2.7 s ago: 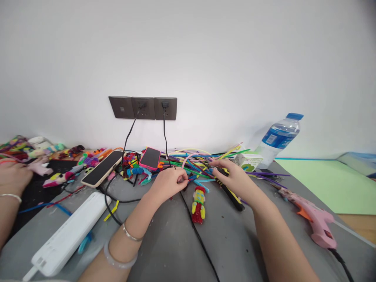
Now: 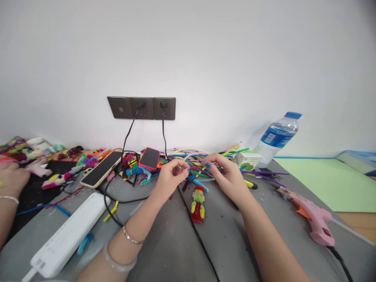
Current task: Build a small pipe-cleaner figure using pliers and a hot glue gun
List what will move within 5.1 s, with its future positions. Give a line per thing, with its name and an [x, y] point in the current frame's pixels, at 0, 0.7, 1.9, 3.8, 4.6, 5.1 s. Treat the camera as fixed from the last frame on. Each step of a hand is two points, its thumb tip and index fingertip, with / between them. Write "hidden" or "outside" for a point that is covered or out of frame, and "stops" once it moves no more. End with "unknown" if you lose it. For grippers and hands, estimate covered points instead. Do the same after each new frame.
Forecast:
pink hot glue gun: [310, 212] [310, 212] [252, 144] [227, 167] stops
left hand: [188, 170]/[188, 170] [185, 170]/[186, 170] [180, 166]/[183, 167] stops
right hand: [208, 162]/[205, 168] [313, 186]/[299, 179] [255, 155]/[261, 178] [218, 177]/[212, 171] [221, 175]/[211, 166] [220, 176]/[212, 169]

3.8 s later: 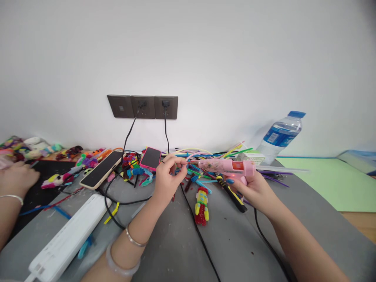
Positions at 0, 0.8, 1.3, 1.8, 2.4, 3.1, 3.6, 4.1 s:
pink hot glue gun: [232, 168] [233, 167] [232, 167] [243, 162] [371, 199] [347, 217] [334, 227] [334, 227]
right hand: [222, 178]/[215, 172] [225, 175]/[214, 166] [224, 177]/[216, 169] [235, 173]/[239, 184] [349, 201]/[357, 221] unknown

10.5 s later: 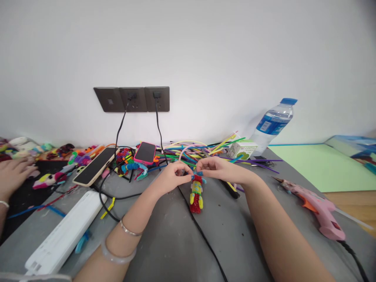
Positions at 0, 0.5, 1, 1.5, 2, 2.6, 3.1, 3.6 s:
left hand: [191, 178]/[191, 179] [191, 176]/[191, 176] [186, 169]/[186, 170] [189, 174]/[190, 175] [190, 175]/[190, 176] [190, 174]/[190, 174] [189, 173]/[189, 173] [186, 167]/[186, 167]
right hand: [197, 174]/[200, 177] [204, 162]/[203, 165] [210, 144]/[211, 149] [194, 171]/[197, 174] [195, 173]/[198, 176] [194, 174]/[198, 176] [197, 166]/[200, 169] [257, 124]/[233, 128]

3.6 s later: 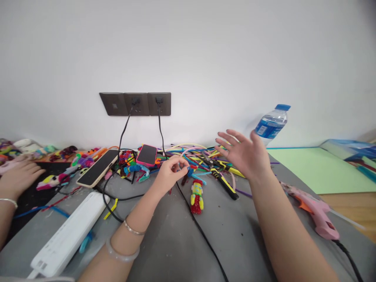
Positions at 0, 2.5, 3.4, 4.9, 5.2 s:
pink hot glue gun: [313, 208] hidden [234, 159] stops

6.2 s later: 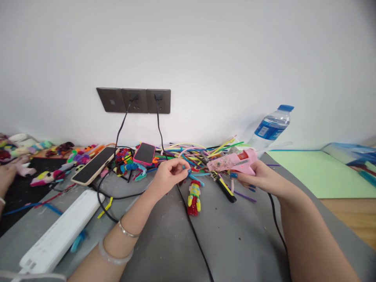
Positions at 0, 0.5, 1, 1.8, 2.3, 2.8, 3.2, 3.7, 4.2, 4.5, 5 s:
pink hot glue gun: [235, 161] [300, 168] [324, 213] [299, 205] stops
left hand: [187, 171]/[188, 171] [183, 166]/[183, 166] [182, 167]/[183, 166] [178, 162]/[177, 161] [180, 161]/[180, 162] [184, 167]/[183, 167] [188, 172]/[188, 173] stops
right hand: [229, 176]/[234, 177] [285, 177]/[294, 194] [319, 218]/[314, 215] [219, 182]/[215, 183] [178, 177]/[177, 178] [198, 157]/[198, 161] [196, 165]/[198, 169] [196, 170]/[199, 174] stops

